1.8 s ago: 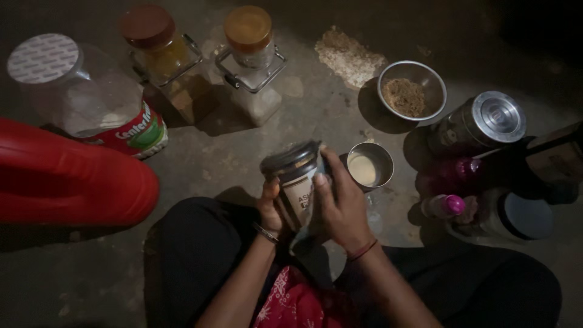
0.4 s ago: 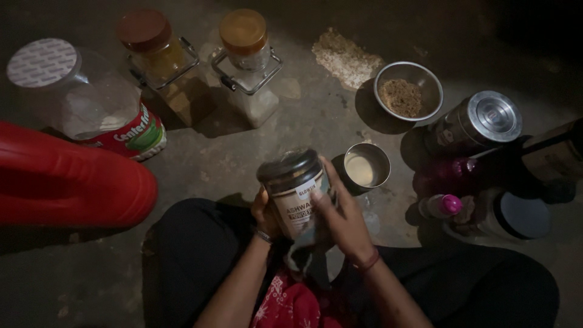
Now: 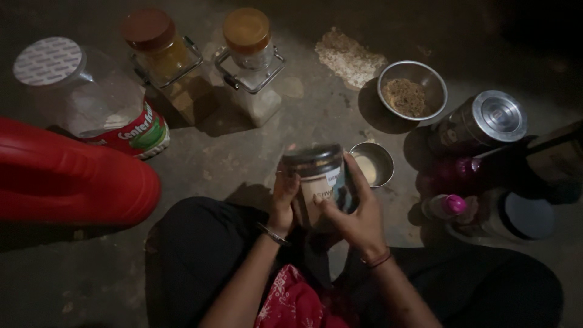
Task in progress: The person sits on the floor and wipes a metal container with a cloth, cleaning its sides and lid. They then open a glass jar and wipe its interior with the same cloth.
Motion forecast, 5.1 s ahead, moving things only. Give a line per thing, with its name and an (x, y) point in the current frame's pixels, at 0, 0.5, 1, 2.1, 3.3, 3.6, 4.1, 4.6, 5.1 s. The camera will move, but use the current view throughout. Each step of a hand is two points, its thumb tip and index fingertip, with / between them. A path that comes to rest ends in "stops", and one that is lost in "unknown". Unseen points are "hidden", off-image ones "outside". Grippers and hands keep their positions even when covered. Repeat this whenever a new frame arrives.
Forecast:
labelled jar with dark metal lid: (316, 187) (304, 185) (306, 188) (296, 181) (304, 184) (302, 183) (294, 183) (310, 189) (301, 178)
blue-grey cloth: (340, 200) (317, 182) (315, 236) (317, 209) (360, 194) (359, 203) (323, 185) (337, 210) (318, 187)
left hand: (295, 179)/(292, 150) (285, 192)/(297, 167) (281, 186)/(299, 166) (279, 180)/(278, 160) (274, 182)/(292, 170) (271, 181)/(292, 166) (268, 186)/(293, 169) (280, 184)/(297, 168) (281, 175)/(299, 163)
right hand: (319, 202)/(346, 152) (296, 199)/(318, 158) (299, 198)/(320, 151) (304, 208)/(326, 173) (367, 176)/(371, 171) (376, 179)/(379, 167) (284, 207)/(319, 160) (307, 222)/(343, 152) (279, 231)/(294, 183)

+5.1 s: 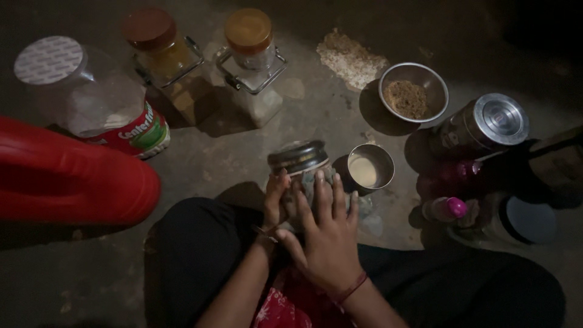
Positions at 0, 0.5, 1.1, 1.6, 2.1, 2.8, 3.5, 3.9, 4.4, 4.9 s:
labelled jar with dark metal lid: (302, 179) (297, 174) (301, 189) (296, 179) (304, 189) (295, 182) (290, 177) (287, 177) (288, 178) (306, 193)
blue-grey cloth: (319, 189) (323, 194) (330, 192) (314, 185) (336, 192) (317, 201) (313, 202) (311, 184) (310, 193) (337, 237)
left hand: (282, 176)/(300, 164) (269, 178)/(289, 163) (271, 184)/(292, 166) (274, 182)/(299, 166) (281, 190)/(297, 165) (268, 180)/(287, 165) (265, 177)/(273, 161) (256, 179)/(279, 164) (259, 181)/(276, 164) (273, 181)/(295, 179)
right hand: (279, 232)/(295, 184) (285, 229)/(291, 188) (300, 184)/(324, 154) (280, 208)/(298, 166) (294, 214)/(317, 157) (284, 223)/(315, 181) (283, 229)/(292, 198) (315, 190)/(308, 163) (311, 196)/(323, 166) (336, 150)/(330, 145)

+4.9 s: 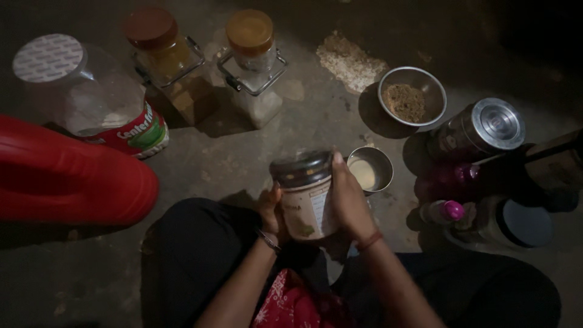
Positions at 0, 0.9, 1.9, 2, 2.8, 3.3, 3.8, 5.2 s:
labelled jar with dark metal lid: (306, 195) (299, 189) (312, 190) (313, 192) (309, 190) (297, 177) (303, 195) (314, 183)
blue-grey cloth: (338, 239) (323, 204) (338, 191) (342, 199) (339, 196) (301, 196) (327, 168) (342, 201)
left hand: (274, 182)/(295, 181) (260, 184)/(285, 172) (289, 197)/(302, 163) (292, 200)/(305, 166) (290, 187)/(303, 168) (273, 179)/(294, 161) (275, 189)/(303, 177) (302, 185)/(292, 161)
right hand: (337, 152)/(331, 147) (312, 202)/(337, 167) (344, 179)/(345, 163) (354, 172)/(335, 169) (346, 160)/(323, 165) (289, 208)/(311, 171) (340, 148)/(322, 148) (355, 187)/(342, 177)

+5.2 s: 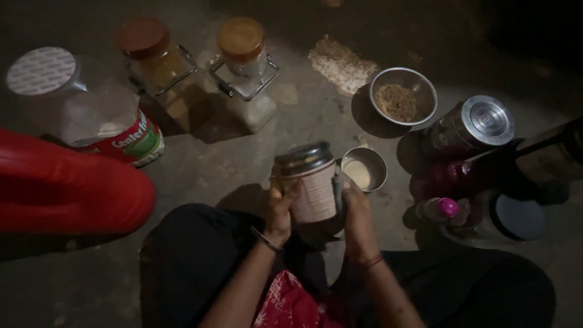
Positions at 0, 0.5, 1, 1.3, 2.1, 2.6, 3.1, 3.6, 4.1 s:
labelled jar with dark metal lid: (308, 184) (299, 187) (295, 176) (297, 180) (291, 181) (294, 183) (286, 189) (294, 191) (290, 181)
blue-grey cloth: (336, 201) (349, 206) (318, 193) (328, 194) (314, 184) (315, 182) (308, 170) (324, 183) (320, 198)
left hand: (296, 186)/(287, 163) (281, 183)/(294, 169) (270, 183)/(292, 168) (268, 182)/(297, 166) (269, 182)/(292, 167) (269, 183)/(294, 171) (260, 187)/(287, 174) (263, 187)/(288, 169) (279, 178)/(281, 166)
right hand: (348, 186)/(336, 178) (350, 194)/(361, 176) (287, 234)/(285, 202) (282, 219)/(291, 179) (286, 214)/(293, 172) (275, 216)/(297, 171) (274, 222)/(312, 151) (289, 224)/(318, 146) (279, 235)/(283, 196)

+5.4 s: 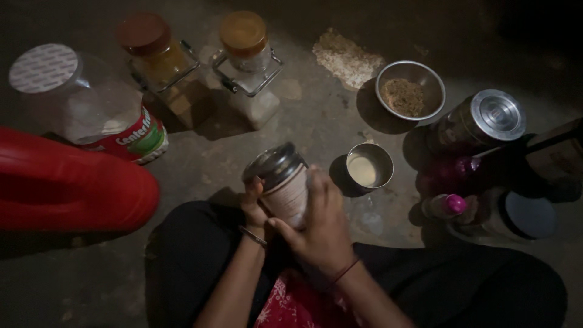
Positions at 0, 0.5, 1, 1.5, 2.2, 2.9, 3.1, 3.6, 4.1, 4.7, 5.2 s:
labelled jar with dark metal lid: (282, 185) (281, 180) (280, 183) (290, 192) (293, 181) (297, 185) (303, 185) stops
blue-grey cloth: (311, 199) (308, 205) (307, 195) (327, 195) (315, 179) (313, 183) (331, 189) (326, 176) (330, 177) (342, 183) (344, 186)
left hand: (256, 178)/(270, 164) (259, 172)/(263, 161) (246, 174)/(261, 165) (247, 183)/(273, 161) (290, 185)/(284, 166) (300, 189)/(281, 154) (309, 187)/(287, 149) (319, 190)/(282, 148) (321, 185)/(282, 149) (325, 188)/(283, 148) (320, 187)/(278, 147)
right hand: (273, 222)/(316, 166) (285, 221)/(318, 172) (274, 224)/(312, 166) (313, 228)/(307, 176) (285, 223)/(310, 167) (317, 219)/(314, 172) (337, 201)/(336, 176) (331, 180)/(329, 167) (338, 183)/(331, 172) (344, 182)/(341, 170) (338, 188)/(338, 173)

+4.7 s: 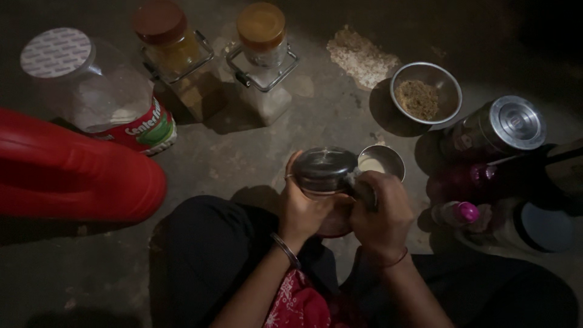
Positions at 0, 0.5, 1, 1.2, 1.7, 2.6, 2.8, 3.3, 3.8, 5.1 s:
labelled jar with dark metal lid: (328, 190) (323, 190) (325, 189) (324, 189) (327, 190) (313, 180) (312, 186) (310, 183) (312, 186) (313, 177)
blue-grey cloth: (363, 191) (364, 195) (375, 206) (373, 208) (357, 190) (327, 183) (335, 188) (329, 181) (347, 182) (342, 222)
left hand: (343, 195)/(302, 151) (338, 193)/(297, 149) (327, 185)/(299, 152) (327, 185)/(302, 156) (326, 186)/(312, 167) (304, 170)/(308, 163) (298, 174)/(299, 160) (300, 178)/(306, 165) (287, 180)/(300, 169) (317, 188)/(275, 157)
right hand: (364, 190)/(364, 179) (358, 196)/(359, 180) (387, 190)/(384, 178) (386, 189)/(384, 178) (357, 198)/(353, 176) (313, 202)/(326, 166) (331, 181)/(338, 150) (297, 215)/(316, 170) (329, 195)/(330, 157) (369, 179)/(350, 164)

